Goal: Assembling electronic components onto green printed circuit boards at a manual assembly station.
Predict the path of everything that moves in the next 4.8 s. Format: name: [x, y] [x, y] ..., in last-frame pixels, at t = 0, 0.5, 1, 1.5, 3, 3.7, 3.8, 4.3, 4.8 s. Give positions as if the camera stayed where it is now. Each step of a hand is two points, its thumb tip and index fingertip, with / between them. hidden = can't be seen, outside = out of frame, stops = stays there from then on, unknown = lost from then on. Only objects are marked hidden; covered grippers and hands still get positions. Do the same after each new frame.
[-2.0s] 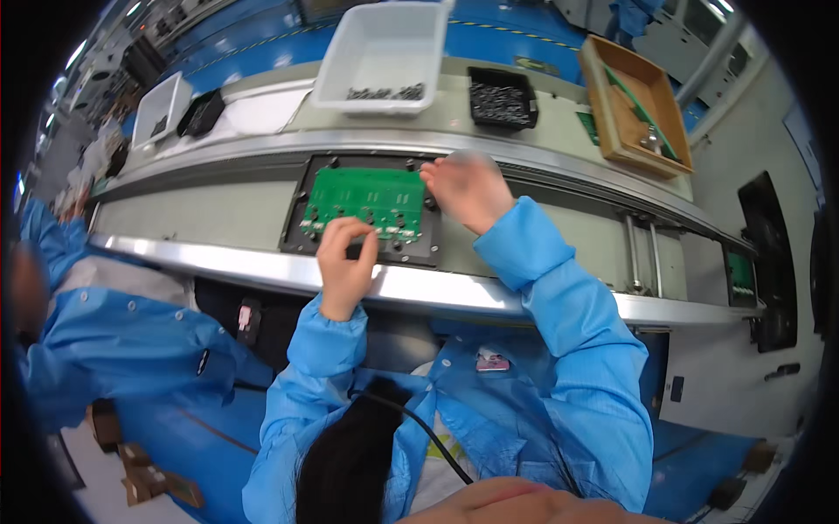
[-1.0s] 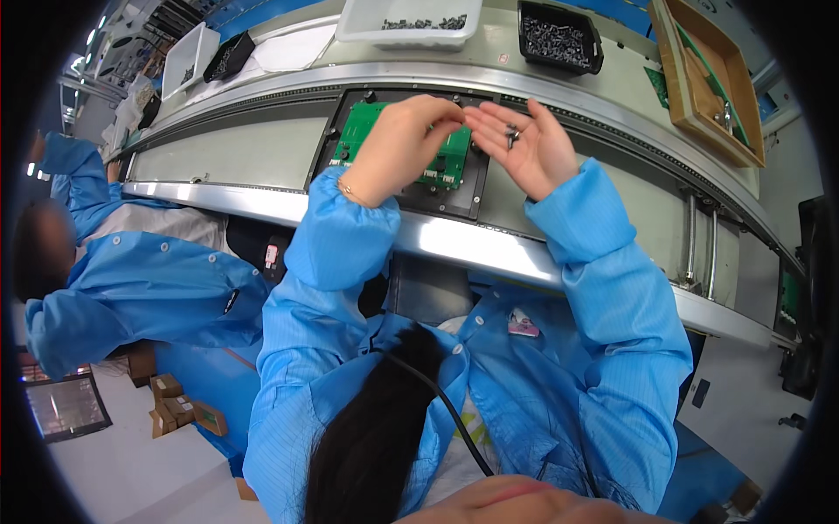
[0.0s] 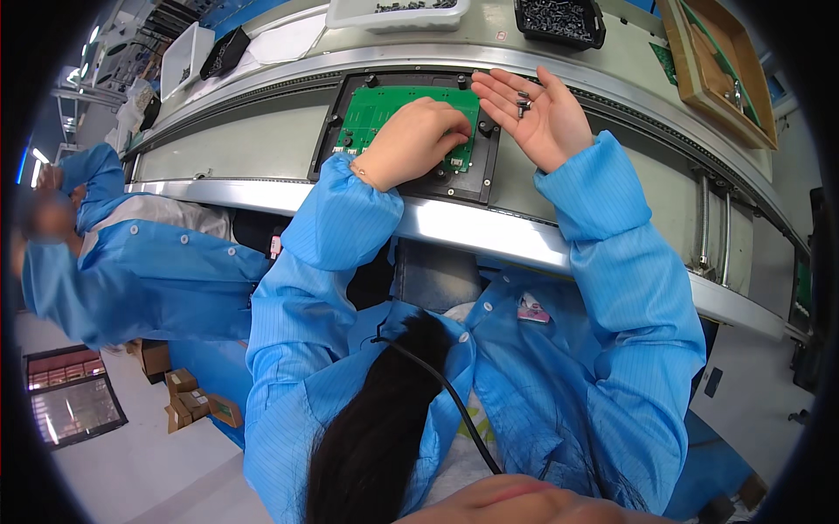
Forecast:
handful of small black capacitors: [523, 106] [525, 101] [529, 94] [536, 92] [536, 91] [534, 89] [535, 89] [545, 87] [551, 85]
left hand: [456, 139]/[462, 133] [462, 134]/[466, 128] [464, 133]/[470, 127] [470, 146]/[473, 142] [481, 147]/[483, 146] [482, 151]/[488, 144] [482, 151]/[489, 146] [489, 144]/[495, 140] [468, 134]/[473, 129]
right hand: [541, 65]/[493, 71] [541, 65]/[497, 67] [545, 62]/[501, 62] [555, 58]/[511, 56] [552, 57]/[505, 54] [553, 56]/[506, 54] [553, 56]/[507, 53] [563, 54]/[519, 49] [566, 51]/[521, 48]

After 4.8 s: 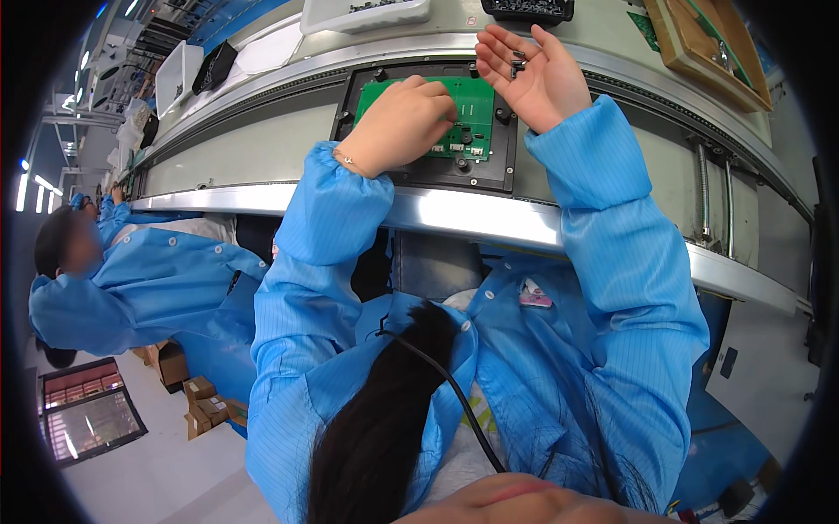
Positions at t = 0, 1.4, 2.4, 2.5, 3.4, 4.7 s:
handful of small black capacitors: [518, 63] [502, 72] [509, 65] [512, 63] hidden [512, 60]
small black capacitor: hidden [487, 59] [424, 92] [434, 98] hidden hidden
left hand: [441, 121]/[446, 116] [484, 80]/[482, 72] [425, 105]/[427, 98] [431, 112]/[433, 107] [463, 128]/[464, 123] [482, 129]/[479, 124]
right hand: [528, 27]/[484, 29] [515, 36]/[464, 45] [525, 31]/[477, 37] [530, 28]/[480, 34] unknown

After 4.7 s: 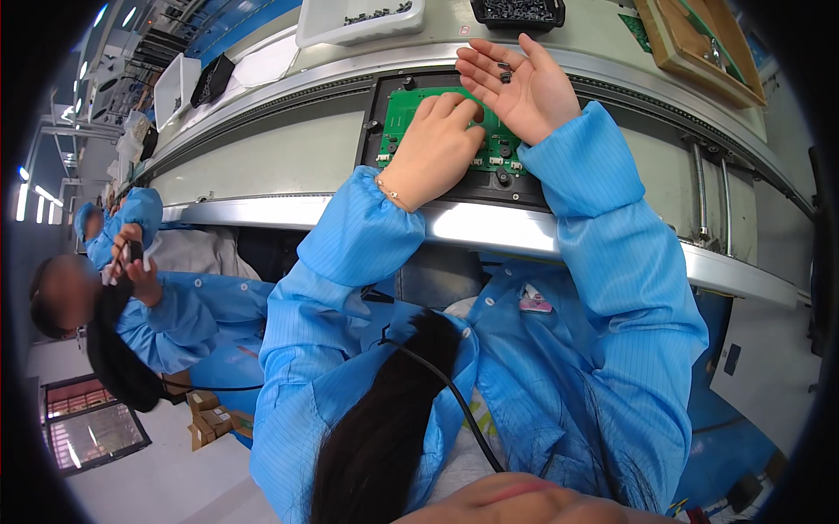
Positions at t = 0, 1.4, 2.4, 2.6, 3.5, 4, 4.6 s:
handful of small black capacitors: [505, 73] [524, 63] [528, 60] [527, 61] [539, 54] [575, 49] [537, 63]
left hand: [477, 142]/[474, 136] [493, 142]/[489, 138] [470, 127]/[475, 121] [480, 133]/[482, 127] [481, 129]/[483, 121] [459, 132]/[459, 128] [501, 78]/[508, 69]
right hand: [520, 37]/[469, 43] [543, 30]/[497, 29] [556, 33]/[505, 25] [544, 27]/[496, 26] [556, 24]/[513, 21] [593, 24]/[553, 13] [561, 29]/[508, 32]

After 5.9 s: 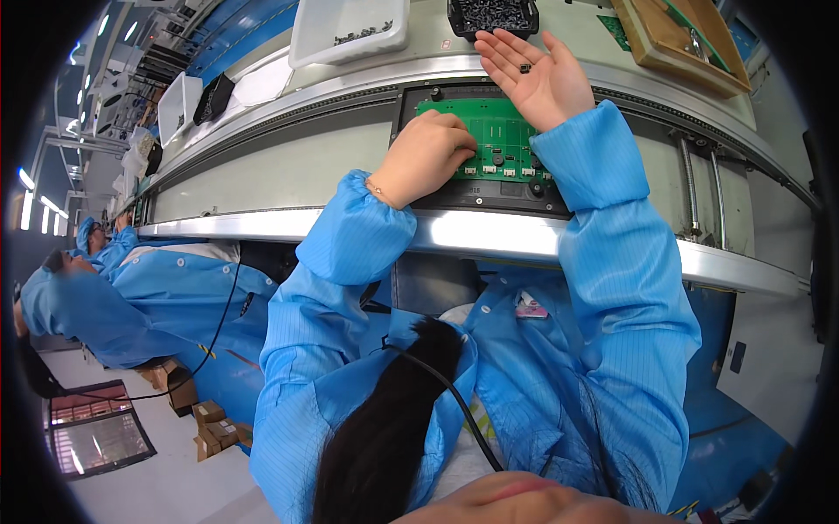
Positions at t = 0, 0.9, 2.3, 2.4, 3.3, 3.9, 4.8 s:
handful of small black capacitors: [526, 68] [559, 55] hidden hidden hidden hidden hidden
small black capacitor: [472, 152] hidden hidden hidden hidden [429, 147] [433, 148]
left hand: [461, 152]/[468, 148] [474, 155]/[477, 152] [483, 155]/[488, 153] [483, 155]/[489, 152] [429, 145]/[434, 142] stops
right hand: [553, 39]/[501, 29] [582, 24]/[536, 14] [590, 87]/[605, 100] [588, 92]/[603, 103] [526, 97]/[549, 120] [534, 81]/[542, 104] [537, 69]/[539, 90]

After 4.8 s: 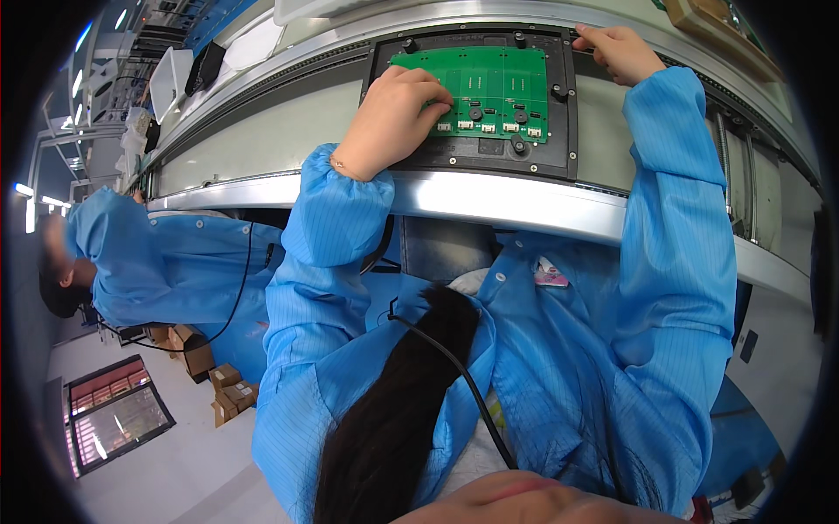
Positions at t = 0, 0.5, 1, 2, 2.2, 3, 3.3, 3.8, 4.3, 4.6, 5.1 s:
right hand: [569, 19]/[572, 43] [575, 19]/[577, 43] [581, 15]/[580, 39] [587, 15]/[581, 39] [588, 16]/[583, 39] [581, 8]/[577, 30] [585, 8]/[578, 27] outside/[534, 0] [548, 8]/[488, 38] [526, 35]/[506, 52] [554, 49]/[555, 58]

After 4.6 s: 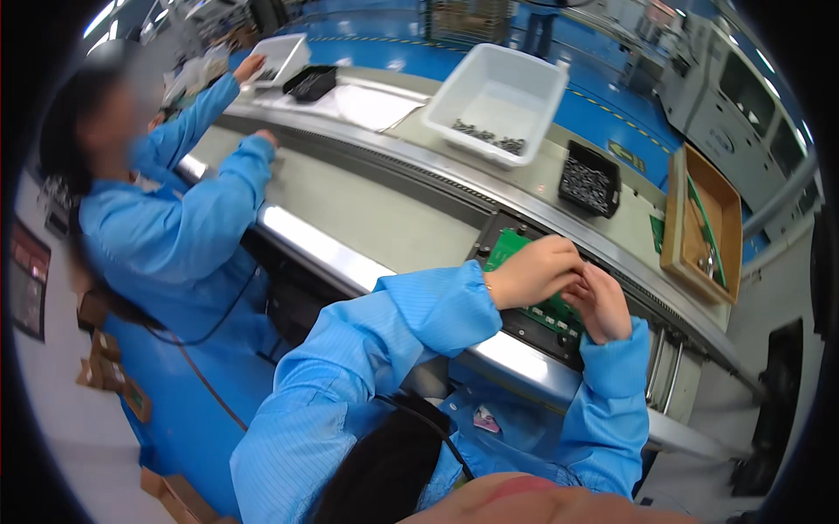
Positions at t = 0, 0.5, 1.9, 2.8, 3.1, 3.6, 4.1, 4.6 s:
left hand: [573, 279]/[580, 271] [577, 281]/[578, 277] [550, 253]/[550, 248] [450, 243]/[453, 240] [449, 247]/[453, 244] [451, 246]/[453, 245] [454, 246]/[454, 244] [457, 248]/[457, 248]
right hand: [588, 266]/[570, 269] [593, 277]/[589, 281] [595, 279]/[587, 280] [622, 257]/[614, 264] [619, 258]/[611, 265] [616, 252]/[608, 261] stops

